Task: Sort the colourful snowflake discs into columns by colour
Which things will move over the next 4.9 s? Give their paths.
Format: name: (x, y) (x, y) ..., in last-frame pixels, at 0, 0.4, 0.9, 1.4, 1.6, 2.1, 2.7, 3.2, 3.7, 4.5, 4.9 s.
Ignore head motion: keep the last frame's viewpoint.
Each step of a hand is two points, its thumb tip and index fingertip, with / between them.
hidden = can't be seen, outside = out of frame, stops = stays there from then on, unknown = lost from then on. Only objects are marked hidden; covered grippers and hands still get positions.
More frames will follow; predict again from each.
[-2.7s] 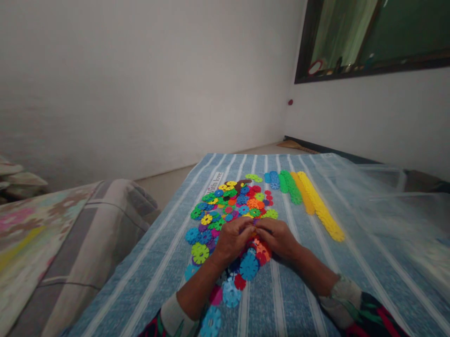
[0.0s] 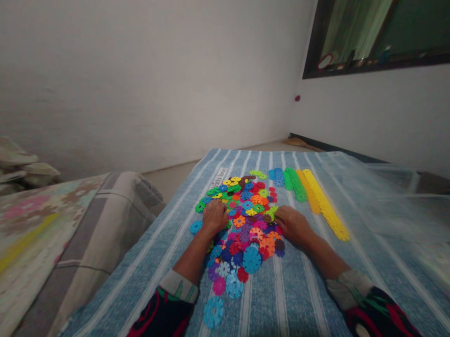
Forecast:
small amber snowflake disc: hidden hidden hidden (225, 214) (234, 214) (253, 223) (316, 206) (317, 208) hidden hidden hidden
left hand: (224, 213)/(227, 213) (226, 214)/(226, 214) (228, 214)/(225, 216) (225, 205)/(225, 210) (236, 206)/(236, 206) (256, 214)/(254, 209) (257, 217)/(257, 218) (255, 217)/(255, 218) (253, 218)/(255, 220) (208, 209)/(209, 198) (205, 211)/(205, 203)
right hand: (276, 219)/(275, 221) (276, 219)/(275, 221) (276, 219)/(275, 222) (277, 216)/(277, 221) (269, 215)/(267, 219) (251, 224)/(250, 224) (320, 203)/(316, 205) (321, 205)/(317, 204) (308, 207)/(310, 212) (283, 216)/(283, 223) (284, 218)/(283, 223)

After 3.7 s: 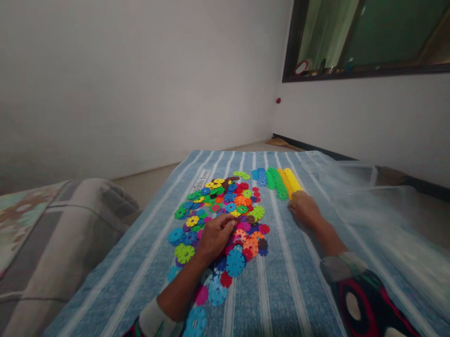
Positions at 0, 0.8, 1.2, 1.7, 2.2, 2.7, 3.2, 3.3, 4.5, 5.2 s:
small amber snowflake disc: hidden hidden hidden hidden hidden hidden (187, 217) (190, 219) (196, 223) (220, 222)
left hand: (235, 222)/(238, 224) (188, 216)/(190, 205) (185, 219)/(185, 210) (179, 225)/(181, 216) (182, 220)/(182, 223) (183, 224)/(182, 223) (188, 223)/(184, 223) (190, 226)/(185, 218) (197, 223)/(195, 225) (220, 217)/(215, 225)
right hand: (289, 205)/(291, 210) (266, 217)/(267, 223) (268, 219)/(267, 223) (267, 218)/(266, 223) (266, 219)/(264, 222) (266, 219)/(263, 222) (266, 219)/(264, 222) (266, 218)/(264, 223) (266, 218)/(263, 222) (249, 222)/(248, 225)

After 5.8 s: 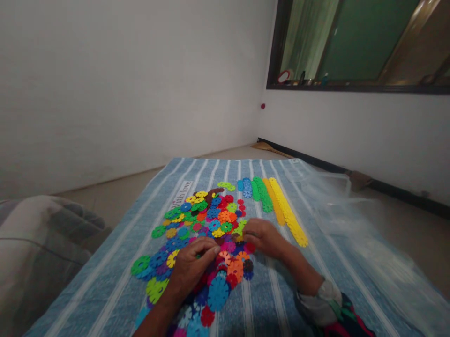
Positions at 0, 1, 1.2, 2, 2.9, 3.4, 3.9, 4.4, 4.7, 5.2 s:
small amber snowflake disc: (239, 238) (284, 224) hidden hidden hidden hidden hidden hidden hidden hidden
small amber snowflake disc: (171, 233) (171, 233) (171, 233) (193, 243) (284, 222) (284, 223) hidden hidden hidden hidden
left hand: (219, 248)/(218, 256) (157, 235)/(158, 237) (160, 237)/(159, 237) (191, 235)/(188, 242) (220, 250)/(218, 259) (218, 249)/(217, 256) (215, 250)/(216, 257) (161, 230)/(161, 231) (167, 228)/(167, 229) (168, 230)/(164, 230)
right hand: (244, 237)/(243, 242) (287, 220)/(284, 220) (279, 221)/(276, 219) (240, 239)/(239, 243) (288, 218)/(287, 222) (288, 218)/(283, 218) (279, 223)/(280, 228) (252, 234)/(254, 236) stops

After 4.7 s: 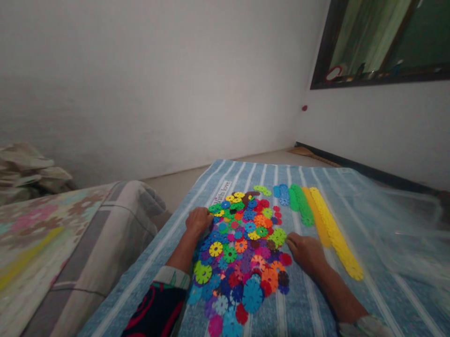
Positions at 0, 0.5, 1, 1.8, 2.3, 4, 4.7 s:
small amber snowflake disc: hidden hidden (239, 224) (275, 239) stops
left hand: (211, 216)/(210, 217) (211, 218)/(208, 217) (239, 227)/(233, 227) (223, 218)/(225, 219) (218, 214)/(217, 216) (222, 215)/(220, 217) (218, 216)/(216, 219)
right hand: (288, 240)/(289, 242) (289, 239)/(289, 241) (280, 239)/(277, 237) (280, 240)/(279, 245) stops

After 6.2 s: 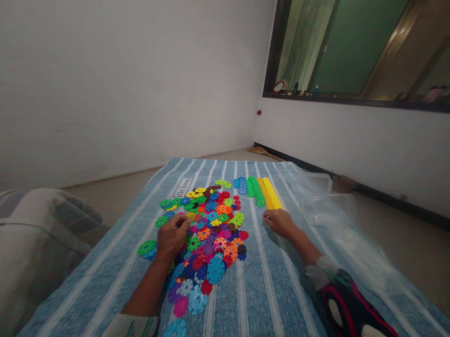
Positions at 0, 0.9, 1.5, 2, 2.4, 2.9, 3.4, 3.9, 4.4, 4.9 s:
small amber snowflake disc: (191, 216) (220, 233) (247, 233) (276, 217) (276, 216) hidden hidden hidden hidden hidden
small amber snowflake disc: hidden hidden hidden hidden hidden hidden hidden hidden (226, 230) (238, 225)
left hand: (189, 221)/(188, 224) (220, 234)/(217, 240) (232, 245)/(230, 251) (230, 245)/(229, 251) (228, 243)/(228, 248) (199, 229)/(199, 235) (186, 220)/(186, 224) (189, 219)/(188, 219) (225, 230)/(222, 237) (227, 232)/(228, 237)
right hand: (265, 219)/(264, 220) (236, 243)/(232, 235) (254, 232)/(251, 233) (280, 215)/(279, 217) (279, 215)/(278, 215) (249, 226)/(247, 227) (247, 224)/(243, 226) (247, 225)/(242, 228) (237, 229)/(233, 228) (245, 225)/(239, 225)

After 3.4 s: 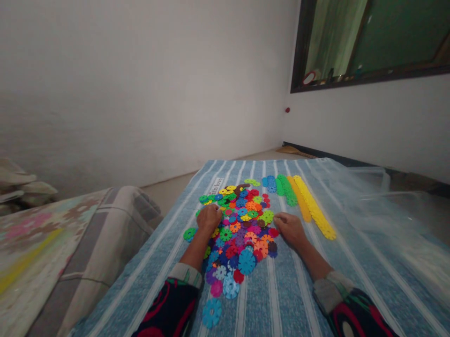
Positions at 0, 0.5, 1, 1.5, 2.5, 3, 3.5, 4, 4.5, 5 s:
small amber snowflake disc: hidden hidden (255, 222) (267, 219) hidden hidden hidden hidden hidden hidden
left hand: (219, 211)/(219, 214) (222, 211)/(221, 211) (254, 222)/(251, 228) (256, 223)/(257, 229) (233, 213)/(234, 217) (263, 240)/(265, 235) (280, 259)/(279, 249) (271, 251)/(270, 244) (253, 230)/(253, 230) (209, 224)/(211, 225)
right hand: (276, 218)/(272, 221) (276, 220)/(272, 222) (266, 222)/(262, 221) (274, 218)/(268, 219) (301, 218)/(300, 219) (277, 228)/(275, 232) (281, 228)/(279, 233) (281, 230)/(279, 234) (283, 226)/(280, 229) (259, 216)/(264, 205)

